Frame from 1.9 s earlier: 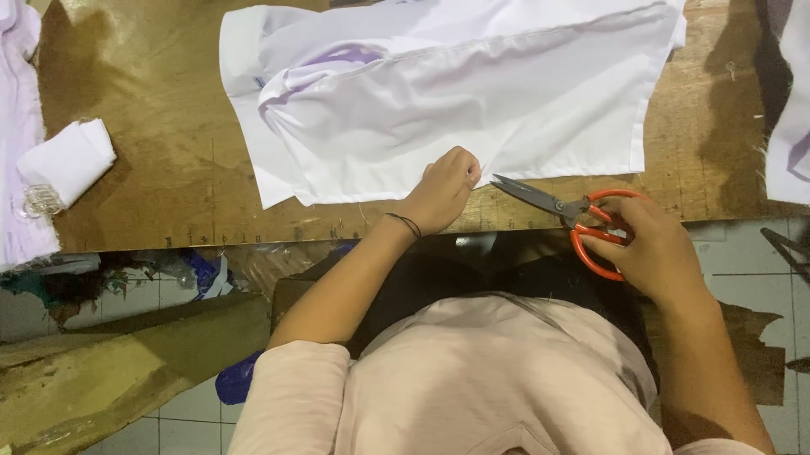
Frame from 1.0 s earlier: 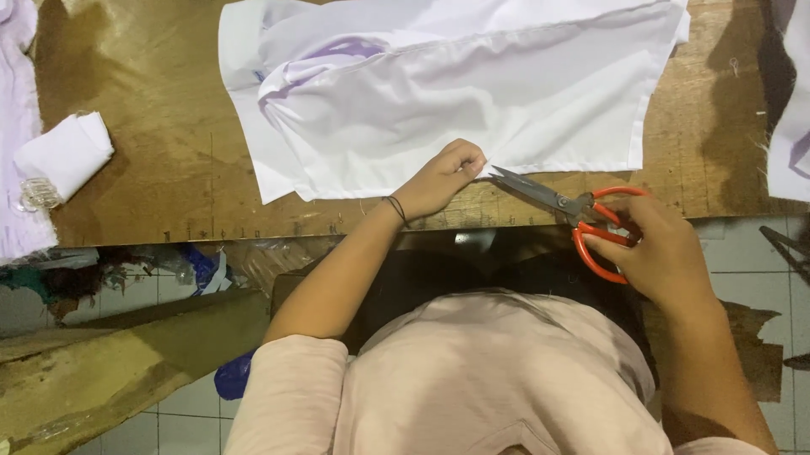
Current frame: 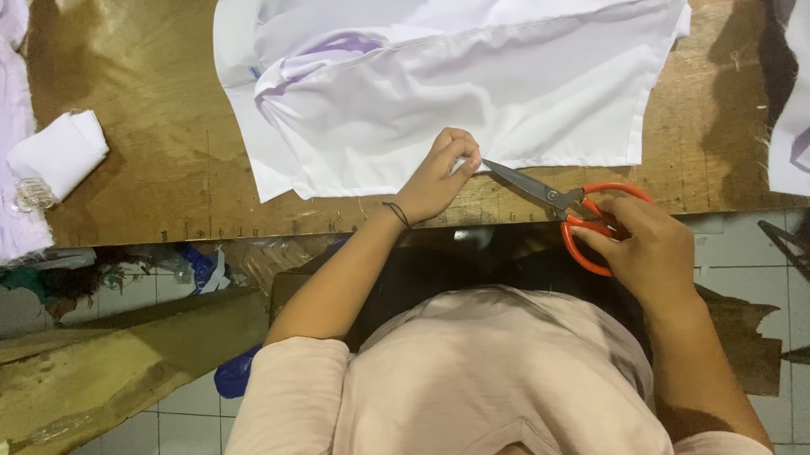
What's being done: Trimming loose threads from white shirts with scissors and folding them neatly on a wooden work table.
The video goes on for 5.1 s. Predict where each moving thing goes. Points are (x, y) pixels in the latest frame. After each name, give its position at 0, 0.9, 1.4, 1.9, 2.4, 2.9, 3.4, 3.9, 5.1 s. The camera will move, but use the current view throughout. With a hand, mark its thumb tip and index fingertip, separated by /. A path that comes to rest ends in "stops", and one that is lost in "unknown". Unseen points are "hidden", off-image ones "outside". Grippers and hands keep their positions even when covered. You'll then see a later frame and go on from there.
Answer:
red-handled scissors: (563, 201) (564, 202) (555, 195) (567, 197) (592, 198) (572, 207) (575, 200) (558, 194) (557, 191)
left hand: (477, 157)/(480, 164) (473, 153)/(476, 165) (473, 156)/(476, 162) (465, 150)/(469, 159) (467, 172)/(483, 155) (472, 164)/(470, 174) (471, 158)/(470, 169) (473, 156)/(471, 162) (475, 163)/(472, 171)
right hand: (577, 230)/(598, 211) (575, 232)/(599, 210) (570, 222)/(591, 205) (578, 228)/(598, 203) (611, 232)/(618, 204) (585, 238)/(604, 223) (587, 235)/(598, 208) (573, 224)/(584, 195) (582, 213)/(609, 196)

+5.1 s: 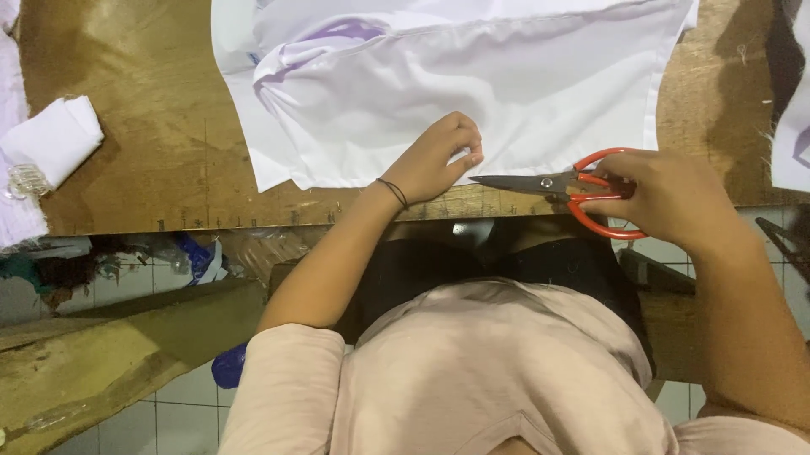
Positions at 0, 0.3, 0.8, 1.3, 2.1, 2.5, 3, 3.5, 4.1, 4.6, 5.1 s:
red-handled scissors: (561, 185) (601, 173) (619, 160) (612, 158) (615, 160) (643, 157) (732, 161) (739, 157) (753, 198) (734, 205) (717, 196)
white collared shirt: (453, 87) (459, 81) (459, 81) (471, 78) (473, 80) (474, 85) (474, 85) (474, 85) (483, 84) (489, 83) (492, 83)
left hand: (479, 155)/(475, 163) (452, 129)/(451, 143) (460, 161)/(466, 141) (497, 174)/(497, 177) (491, 183)/(495, 171) (549, 183)/(549, 169) (571, 178)/(565, 185) (633, 189)/(646, 163) (679, 141)/(677, 143) (659, 125)/(651, 136) (634, 127)/(620, 139)
right hand: (585, 207)/(613, 190) (618, 212)/(627, 188) (620, 198)/(644, 166) (615, 187)/(641, 164) (608, 188)/(646, 165) (632, 189)/(665, 164) (715, 190)/(750, 175) (721, 189)/(761, 172) (742, 228)/(775, 206) (734, 240)/(768, 216) (721, 228)/(754, 197)

